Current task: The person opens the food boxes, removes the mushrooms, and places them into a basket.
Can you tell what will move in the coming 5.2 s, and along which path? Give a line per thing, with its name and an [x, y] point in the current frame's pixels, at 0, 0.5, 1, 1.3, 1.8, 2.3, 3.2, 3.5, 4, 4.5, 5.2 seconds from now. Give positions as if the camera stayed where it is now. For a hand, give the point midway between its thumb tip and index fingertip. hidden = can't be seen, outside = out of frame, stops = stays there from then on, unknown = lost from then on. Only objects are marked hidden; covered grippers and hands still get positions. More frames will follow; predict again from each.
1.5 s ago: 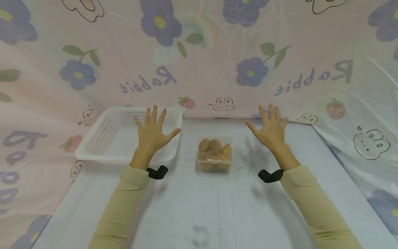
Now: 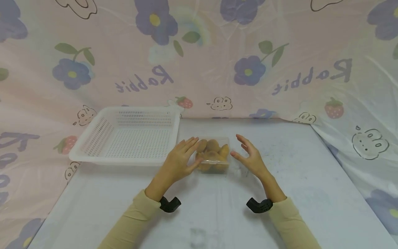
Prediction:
left hand: [203, 152] [214, 159] stops
right hand: [236, 144] [229, 154] [226, 154] stops

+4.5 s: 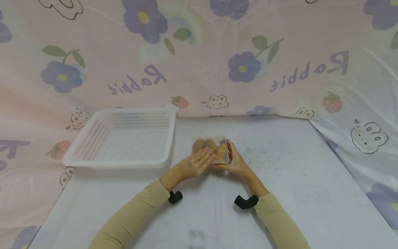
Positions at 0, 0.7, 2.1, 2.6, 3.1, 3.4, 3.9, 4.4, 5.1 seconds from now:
clear plastic box's hinged lid: [210, 149] [210, 149] [210, 143] [210, 142] [210, 141] [210, 138] [210, 135] [210, 132] [210, 127]
left hand: [214, 161] [214, 159] [210, 153] [200, 163] [199, 158] [199, 152] [199, 143] [200, 139] [201, 128]
right hand: [222, 152] [221, 153] [223, 149] [223, 149] [223, 150] [224, 150] [224, 150] [226, 145] [225, 145]

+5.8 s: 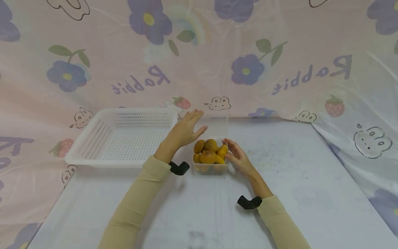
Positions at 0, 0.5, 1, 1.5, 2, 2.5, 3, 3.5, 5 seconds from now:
yellow-brown mushroom: [209, 157] [209, 157] [209, 157] [209, 157] [209, 157] [209, 157] [208, 155] [206, 154] [186, 142]
left hand: [206, 120] [209, 119] [207, 128] [209, 156] [212, 158] [212, 159] [210, 156] [210, 155] [181, 139]

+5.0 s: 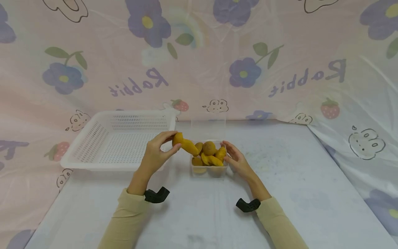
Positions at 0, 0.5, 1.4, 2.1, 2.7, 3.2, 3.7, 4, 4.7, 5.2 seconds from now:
yellow-brown mushroom: [185, 144] [166, 142] [149, 147] hidden hidden [135, 161] stops
left hand: [180, 141] [159, 139] [141, 143] [142, 146] [155, 144] [178, 146] [198, 148] [205, 148] [212, 149] [213, 148]

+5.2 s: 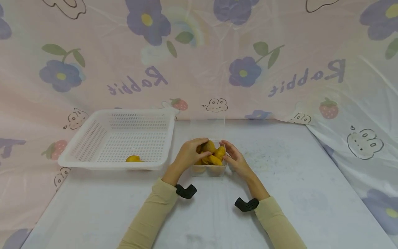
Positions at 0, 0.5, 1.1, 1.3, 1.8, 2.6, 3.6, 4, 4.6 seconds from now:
yellow-brown mushroom: [209, 147] [209, 147] [210, 147] [210, 147] [210, 142] [195, 135] [149, 136] [144, 140] [150, 152]
left hand: [212, 147] [213, 147] [213, 147] [213, 146] [209, 141] [190, 135] [142, 134] [140, 138] [138, 138]

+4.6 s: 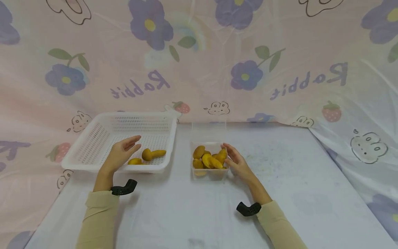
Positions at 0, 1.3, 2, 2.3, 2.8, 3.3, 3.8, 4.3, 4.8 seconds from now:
yellow-brown mushroom: [212, 161] [212, 161] [212, 161] [212, 161] [213, 162] [214, 162] [214, 162] [212, 157] [210, 152]
left hand: [140, 141] [180, 143] [207, 153] [214, 158] [217, 160] [218, 162] [217, 161] [215, 157] [214, 153]

